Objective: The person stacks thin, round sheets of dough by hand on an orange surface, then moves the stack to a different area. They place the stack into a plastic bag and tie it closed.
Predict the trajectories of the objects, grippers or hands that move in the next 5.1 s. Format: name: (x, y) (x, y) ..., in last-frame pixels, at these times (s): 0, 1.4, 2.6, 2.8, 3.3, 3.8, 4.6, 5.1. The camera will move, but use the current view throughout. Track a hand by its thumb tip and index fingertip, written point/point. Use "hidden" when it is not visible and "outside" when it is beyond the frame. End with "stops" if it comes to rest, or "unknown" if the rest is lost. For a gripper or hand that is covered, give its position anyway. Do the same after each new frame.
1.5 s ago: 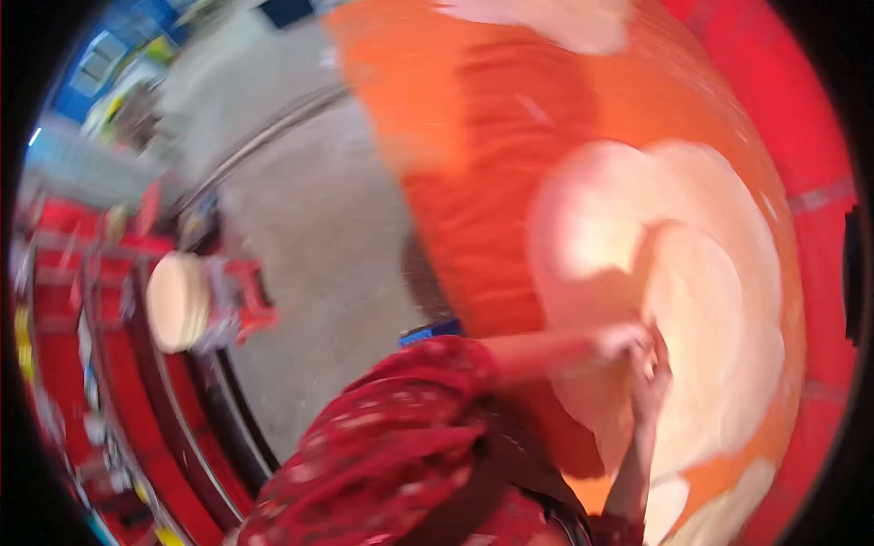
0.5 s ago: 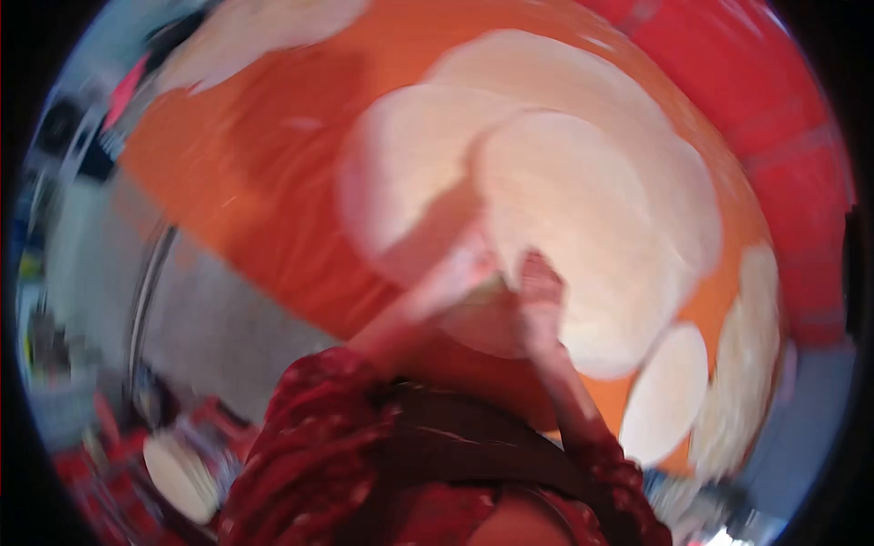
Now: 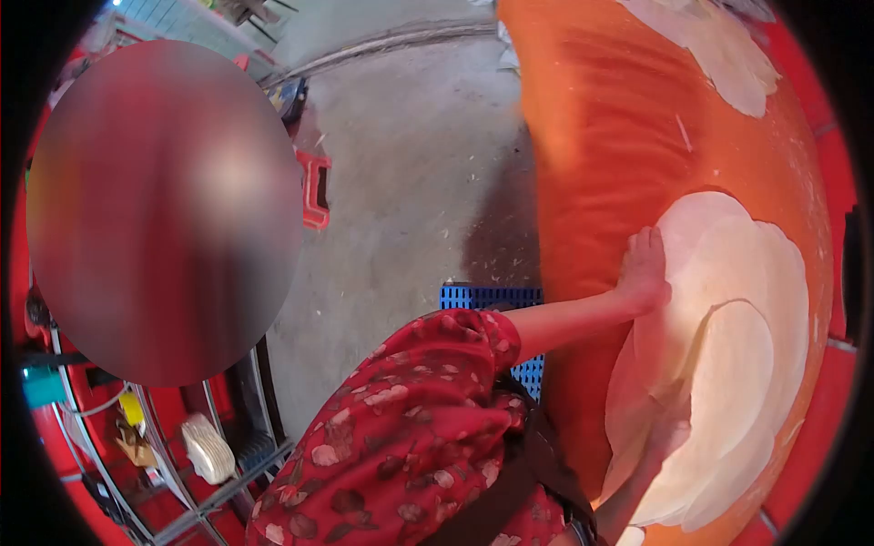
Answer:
stack of thin round dough sheets: (724, 382) (741, 329) (699, 484) outside (745, 484) (805, 357) (761, 434) (779, 478)
left hand: (655, 282)/(656, 232) (689, 265)/(687, 270) (667, 425)/(682, 414) (686, 377)/(697, 365) (743, 325)/(746, 318) (762, 311)/(769, 305) (732, 404)/(736, 406) (716, 411)/(721, 403)
right hand: (673, 400)/(683, 389) (731, 357)/(727, 359) (683, 534)/(688, 522) unknown

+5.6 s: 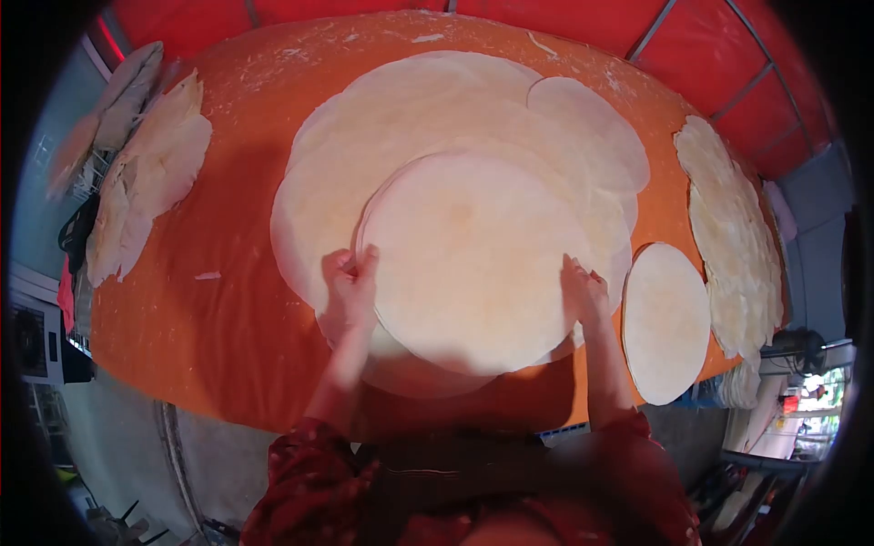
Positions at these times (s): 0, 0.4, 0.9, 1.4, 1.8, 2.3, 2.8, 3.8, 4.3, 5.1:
stack of thin round dough sheets: (471, 262) (439, 256) (410, 259) (412, 269) (408, 255) (560, 252) (664, 328) (659, 313) stops
stack of thin round dough sheets: hidden hidden hidden hidden hidden hidden hidden hidden (507, 198) (387, 98)
left hand: (368, 257)/(352, 253) (337, 255)/(331, 242) (294, 255)/(290, 253) (292, 264)/(300, 256) (289, 268)/(288, 265) (456, 253)/(443, 228) (641, 329)/(632, 307) (493, 323)/(473, 309) (366, 321)/(354, 318) (327, 257)/(328, 245)
right hand: (580, 269)/(563, 260) (545, 266)/(544, 263) (511, 277)/(512, 272) (513, 263)/(514, 260) (507, 242)/(514, 259) (651, 269)/(657, 259) (704, 361)/(708, 352) (679, 300)/(679, 286) (551, 198)/(548, 191) (462, 75)/(456, 58)

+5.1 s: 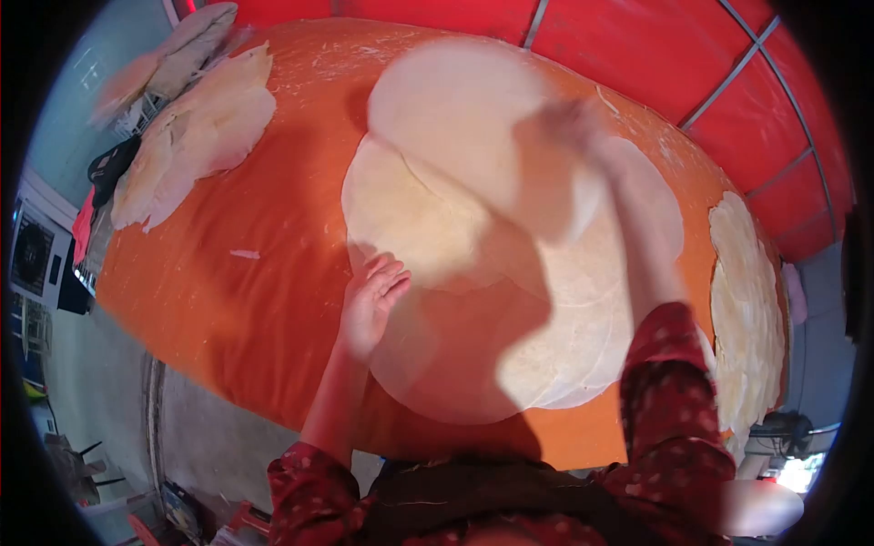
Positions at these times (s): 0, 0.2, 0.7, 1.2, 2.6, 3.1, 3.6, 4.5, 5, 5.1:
stack of thin round dough sheets: (478, 130) (574, 44) (486, 135) (568, 195) (554, 205) (555, 232) (493, 322) (502, 320) (498, 339) (497, 340)
left hand: (387, 270)/(388, 257) (430, 223)/(430, 215) (452, 188)/(456, 174) (494, 250)/(498, 240) (484, 249)/(487, 226) (459, 292)/(442, 261) (424, 328)/(404, 304) (394, 318)/(397, 296) (396, 340)/(392, 335) (396, 336)/(393, 328)
right hand: (554, 128)/(550, 109) (611, 34)/(606, 24) (490, 173)/(489, 161) (562, 256)/(557, 232) (519, 241)/(518, 216) (697, 245)/(686, 233) (585, 334)/(598, 322) (597, 337)/(604, 328) (598, 359)/(598, 347) (593, 352)/(594, 341)

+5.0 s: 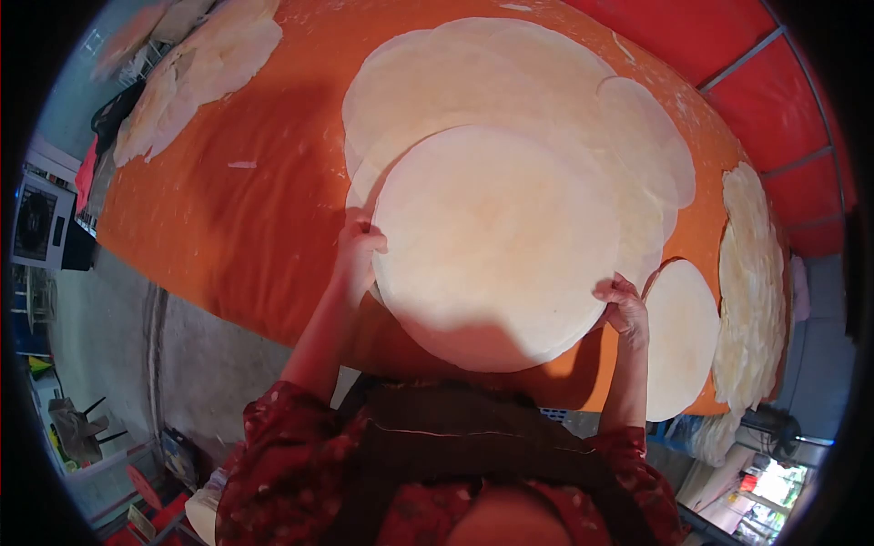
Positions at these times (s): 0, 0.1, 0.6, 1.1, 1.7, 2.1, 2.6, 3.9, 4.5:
stack of thin round dough sheets: (494, 246) (494, 247) (469, 238) (468, 245) (429, 256) (432, 257) (452, 253) (439, 253) (443, 258)
left hand: (386, 240)/(382, 233) (386, 237)/(383, 227) (363, 206)/(375, 203) (366, 256)/(374, 237) (320, 285)/(332, 264) (329, 284)/(335, 264) (331, 283)/(331, 259) (325, 275)/(332, 268) (339, 270)/(320, 252)
right hand: (601, 284)/(601, 272) (596, 276)/(597, 265) (589, 265)/(586, 255) (579, 270)/(585, 257) (524, 204)/(546, 188) (544, 203)/(563, 190) (572, 234)/(581, 225) (555, 278)/(563, 265) (564, 259)/(580, 254)

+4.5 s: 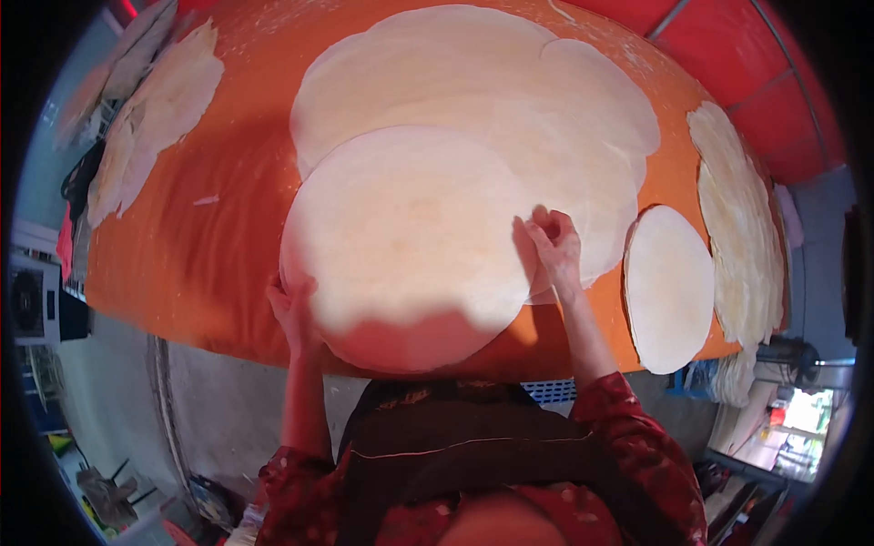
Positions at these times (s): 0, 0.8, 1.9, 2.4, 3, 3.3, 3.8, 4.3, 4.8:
stack of thin round dough sheets: (407, 248) (399, 244) (396, 257) (362, 251) (672, 273) (638, 287) stops
left hand: (309, 281)/(289, 268) (296, 309)/(295, 281) (289, 318)/(289, 298) (281, 316)/(268, 291) (675, 268)/(673, 243) (641, 293)/(632, 272) (637, 282)/(634, 254) (555, 253)/(543, 231) (373, 214)/(372, 210)
right hand: (531, 226)/(548, 218) (496, 234)/(506, 225) (494, 239)/(492, 231) (470, 233)/(470, 224) (736, 328)/(737, 321) (706, 331)/(707, 324) (706, 332)/(706, 328) (696, 236)/(695, 230) (597, 127)/(598, 114)

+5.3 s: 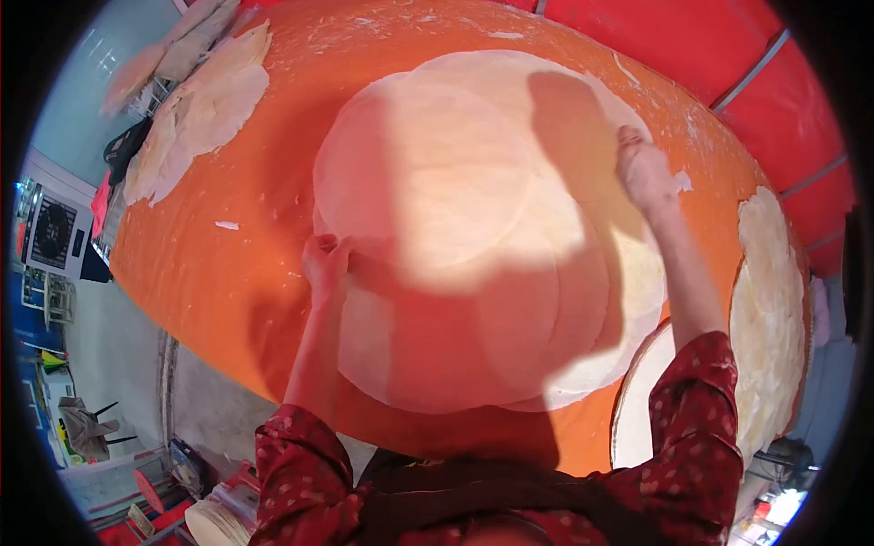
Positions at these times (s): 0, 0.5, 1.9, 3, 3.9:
stack of thin round dough sheets: (594, 143) (492, 107) (565, 73) (493, 198) (644, 139)
left hand: (345, 237)/(341, 242) (334, 219)/(337, 225) (463, 154)/(466, 147) (313, 253)/(322, 250) (364, 319)/(370, 308)
right hand: (624, 155)/(622, 151) (431, 127)/(426, 111) (564, 100)/(546, 77) (514, 281)/(504, 264) (693, 215)/(678, 161)

